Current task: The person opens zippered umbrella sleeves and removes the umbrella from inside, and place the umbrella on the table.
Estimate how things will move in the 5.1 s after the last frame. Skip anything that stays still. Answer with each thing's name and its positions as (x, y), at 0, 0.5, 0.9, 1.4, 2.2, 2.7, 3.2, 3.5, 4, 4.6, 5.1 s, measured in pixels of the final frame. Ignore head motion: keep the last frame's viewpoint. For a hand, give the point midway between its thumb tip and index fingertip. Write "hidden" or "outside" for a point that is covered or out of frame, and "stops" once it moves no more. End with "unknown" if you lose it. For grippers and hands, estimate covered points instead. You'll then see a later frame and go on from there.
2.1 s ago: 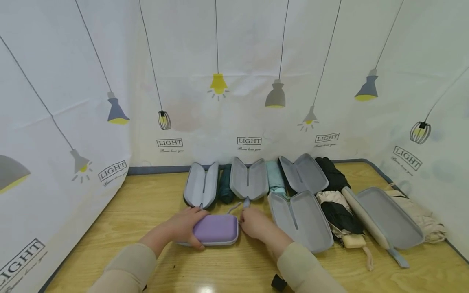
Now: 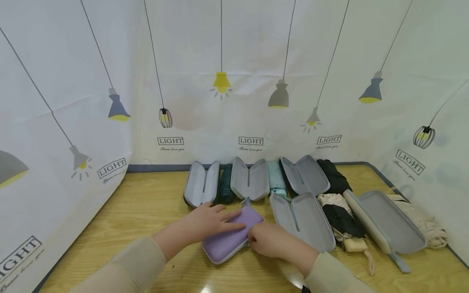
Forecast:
purple zippered umbrella case: (232, 234) (242, 240) (247, 241) (243, 242) (227, 243) (224, 237) (226, 230) (225, 231) (226, 236) (230, 234) (231, 235)
left hand: (230, 225) (241, 231) (249, 228) (246, 226) (213, 226) (209, 225) (214, 224) (215, 230) (222, 240) (229, 240) (222, 239)
right hand: (252, 242) (260, 254) (265, 260) (267, 257) (261, 235) (261, 239) (254, 244) (252, 242) (252, 238) (240, 248) (231, 234)

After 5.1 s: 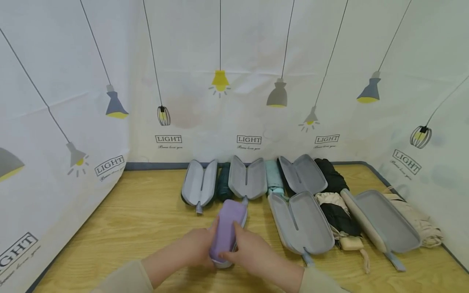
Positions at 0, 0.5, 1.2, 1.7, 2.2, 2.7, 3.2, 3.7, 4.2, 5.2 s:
purple zippered umbrella case: (229, 233) (225, 232) (224, 229) (223, 226) (223, 227) (227, 227) (234, 225) (232, 226) (232, 227) (220, 231)
folded lavender umbrella: hidden hidden hidden hidden (220, 223) (221, 225) (226, 223) (228, 223) (233, 224) (249, 218)
left hand: (219, 237) (216, 226) (218, 215) (216, 214) (215, 217) (213, 218) (220, 220) (217, 222) (213, 226) (204, 220)
right hand: (229, 232) (229, 231) (227, 222) (225, 219) (229, 216) (225, 220) (228, 221) (227, 214) (227, 218) (248, 212)

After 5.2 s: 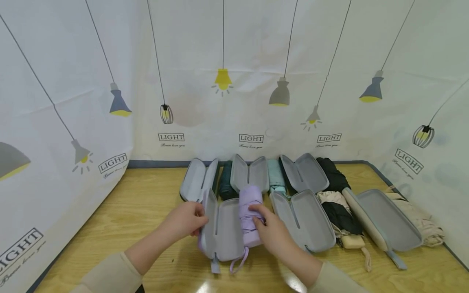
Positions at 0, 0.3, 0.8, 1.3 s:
folded lavender umbrella: (251, 216) (256, 217) (259, 218) (256, 224)

